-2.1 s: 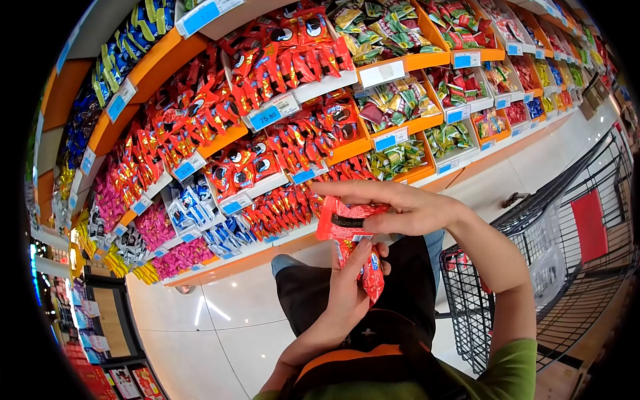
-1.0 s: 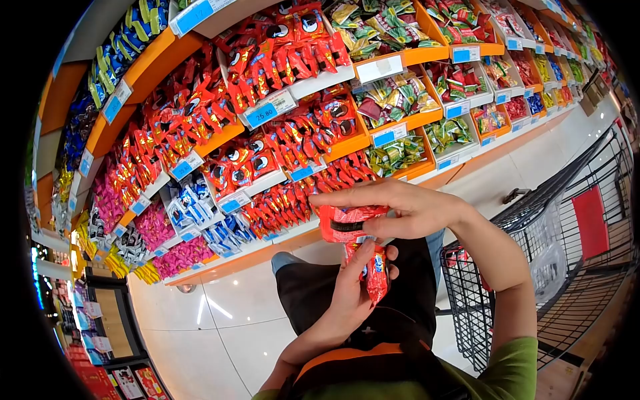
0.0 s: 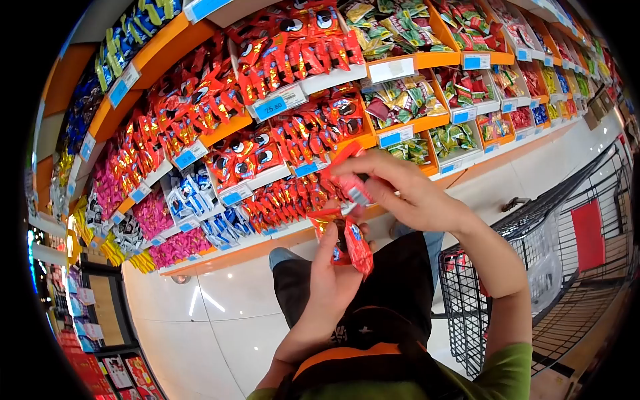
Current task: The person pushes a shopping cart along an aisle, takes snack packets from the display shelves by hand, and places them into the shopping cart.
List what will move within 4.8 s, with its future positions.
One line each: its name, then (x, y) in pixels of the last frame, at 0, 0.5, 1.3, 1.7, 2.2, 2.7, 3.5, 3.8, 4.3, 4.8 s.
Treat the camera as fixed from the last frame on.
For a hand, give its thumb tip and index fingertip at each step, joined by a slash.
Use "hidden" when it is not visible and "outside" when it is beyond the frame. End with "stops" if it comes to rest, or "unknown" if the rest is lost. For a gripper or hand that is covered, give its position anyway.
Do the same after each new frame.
red snack packet: (347, 175) (348, 200) (340, 191) (342, 191) (342, 191) (353, 190) hidden hidden hidden hidden
red snack packet: (358, 248) (332, 222) (348, 225) (349, 225) (351, 226) (361, 218) hidden hidden hidden hidden
red snack packet: (328, 230) (285, 232) (302, 235) (303, 234) (306, 235) (316, 238) (371, 247) (374, 235) (336, 235) (335, 226)
left hand: (328, 227)/(342, 209) (313, 230)/(286, 198) (333, 234)/(301, 202) (334, 235)/(302, 201) (336, 236)/(305, 202) (338, 240)/(320, 211) (352, 232)/(374, 225) (354, 228)/(385, 226) (329, 240)/(330, 218) (314, 230)/(324, 220)
right hand: (364, 193)/(343, 174) (348, 231)/(347, 217) (355, 219)/(352, 212) (354, 220)/(352, 213) (359, 220)/(354, 213) (368, 235)/(365, 213) (488, 323)/(495, 311) (532, 272)/(542, 260) (354, 249)/(353, 214) (349, 226)/(348, 214)

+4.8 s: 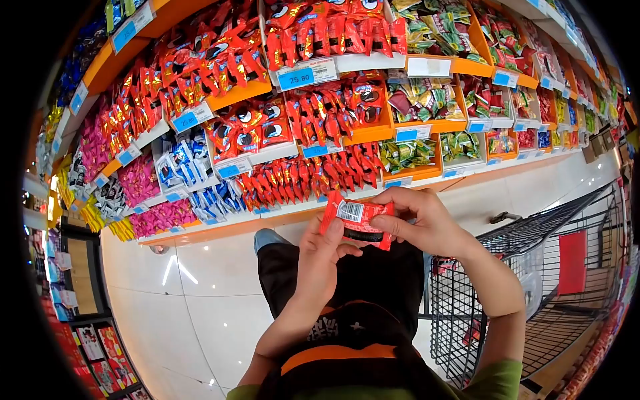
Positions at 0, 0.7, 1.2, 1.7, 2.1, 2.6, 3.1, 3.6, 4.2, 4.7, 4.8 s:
red snack packet: (358, 220) (382, 205) (390, 210) (392, 211) (395, 214) (530, 263) hidden hidden hidden hidden hidden
left hand: (335, 222)/(344, 211) (371, 233)/(357, 188) (369, 237)/(366, 202) (370, 239)/(368, 204) (370, 243)/(368, 209) (369, 228)/(371, 199) (345, 165)/(334, 127) (355, 153)/(364, 113) (344, 133)/(355, 124) (360, 133)/(366, 116) (365, 128)/(365, 111)
right hand: (375, 223)/(373, 210) (380, 223)/(370, 192) (387, 234)/(379, 203) (390, 236)/(378, 203) (389, 241)/(381, 193) (525, 256)/(530, 256) (467, 257)/(470, 252) (545, 245)/(559, 234) (455, 175)/(449, 165) (426, 151)/(419, 143) (425, 149)/(419, 139)

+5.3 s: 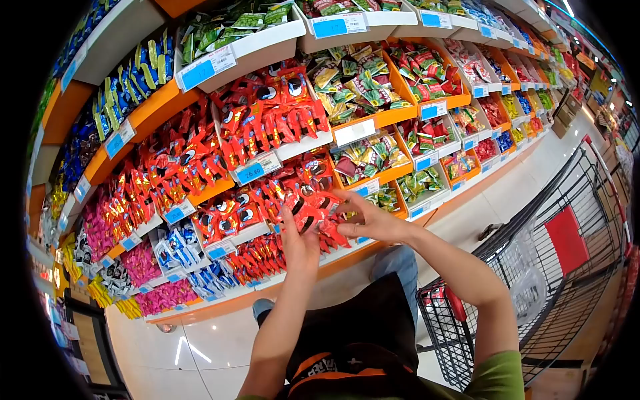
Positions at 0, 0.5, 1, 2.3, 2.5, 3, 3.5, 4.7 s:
red snack packet: (330, 220) (333, 229) (340, 230) hidden hidden hidden hidden hidden
bunch of red snack packets: (305, 212) (275, 236) (328, 288) (343, 298) (347, 299) (341, 293) (319, 293) (318, 299)
left hand: (281, 209)/(290, 198) (250, 237)/(263, 227) (302, 254)/(318, 254) (316, 261)/(340, 266) (319, 264)/(342, 271) (307, 262)/(325, 267) (313, 293)/(311, 278) (289, 291)/(313, 268)
right hand: (339, 230)/(338, 190) (348, 224)/(333, 210) (353, 233)/(336, 214) (453, 296)/(464, 291) (448, 296)/(459, 284) (374, 299)/(368, 273) (342, 283)/(329, 260) (342, 292)/(334, 281)

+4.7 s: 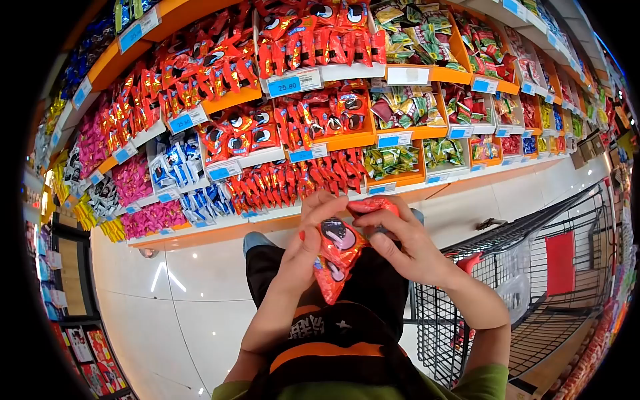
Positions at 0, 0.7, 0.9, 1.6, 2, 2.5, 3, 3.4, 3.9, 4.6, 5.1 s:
bunch of red snack packets: (343, 243) (359, 223) (360, 221) (408, 191) (365, 217) (376, 208) (396, 213) (545, 261) hidden hidden hidden
left hand: (315, 227)/(345, 204) (356, 232)/(352, 199) (356, 232)/(351, 201) (316, 198)/(341, 177) (317, 187)/(344, 191) (349, 221)/(353, 194) (367, 235)/(370, 205) (323, 220)/(328, 197) (314, 220)/(318, 202) (326, 132)/(307, 104) (314, 131)/(309, 106)
right hand: (371, 240)/(363, 226) (388, 211)/(382, 218) (390, 209)/(386, 216) (402, 206)/(407, 183) (361, 244)/(370, 223) (380, 223)/(380, 204) (400, 239)/(404, 213) (537, 258)/(547, 256) (437, 282)/(448, 269) (450, 282)/(465, 263) (520, 255)/(528, 248)

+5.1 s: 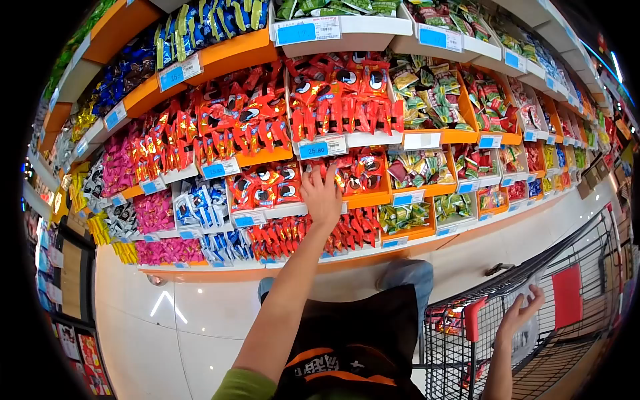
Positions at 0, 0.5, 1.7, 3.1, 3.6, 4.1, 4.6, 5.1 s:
bunch of red snack packets: hidden hidden hidden hidden (334, 183) (334, 183) (339, 219) (338, 250)
left hand: (336, 190)/(333, 166) (349, 191)/(336, 167) (330, 198)/(343, 179) (321, 200)/(341, 192) (320, 200)/(340, 193) (319, 194)/(331, 174) (336, 230)/(336, 196) (345, 266)/(329, 228)
right hand: (523, 296)/(530, 288) (372, 201)/(356, 185) (351, 170)/(338, 150) (365, 184)/(340, 159) (358, 190)/(344, 169) (347, 203)/(353, 169) (332, 235)/(344, 198) (348, 253)/(359, 234)

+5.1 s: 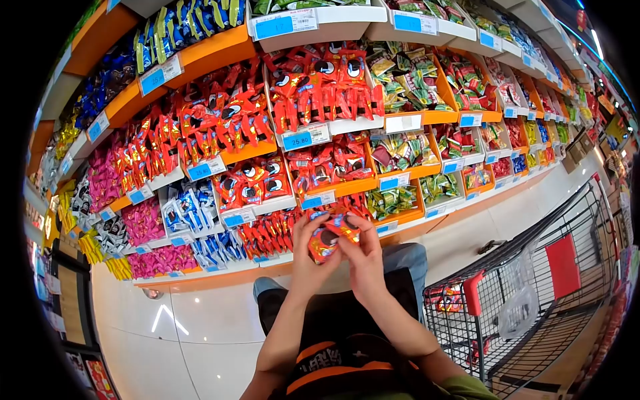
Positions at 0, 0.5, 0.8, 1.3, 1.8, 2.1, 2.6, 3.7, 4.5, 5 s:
bunch of red snack packets: (331, 236) (302, 253) (315, 262) (352, 273) (364, 282) (366, 282) (366, 284) (374, 293) (363, 281) (354, 290)
red snack packet: hidden (318, 192) (345, 212) (387, 224) (404, 234) (401, 236) (400, 238) (380, 228) (405, 224) (390, 228)
left hand: (339, 252)/(320, 215) (305, 265)/(294, 223) (317, 273)/(306, 228) (362, 289)/(353, 248) (369, 299)/(366, 255) (373, 299)/(367, 254) (372, 299)/(365, 255) (368, 284)/(370, 265) (355, 288)/(360, 258) (332, 282)/(358, 256)
right hand: (342, 238)/(350, 218) (323, 181)/(323, 191) (351, 210)/(348, 203) (400, 240)/(392, 209) (406, 243)/(403, 201) (402, 253)/(407, 214) (401, 254)/(402, 216) (388, 252)/(381, 248) (398, 236)/(399, 216) (384, 276)/(376, 249)

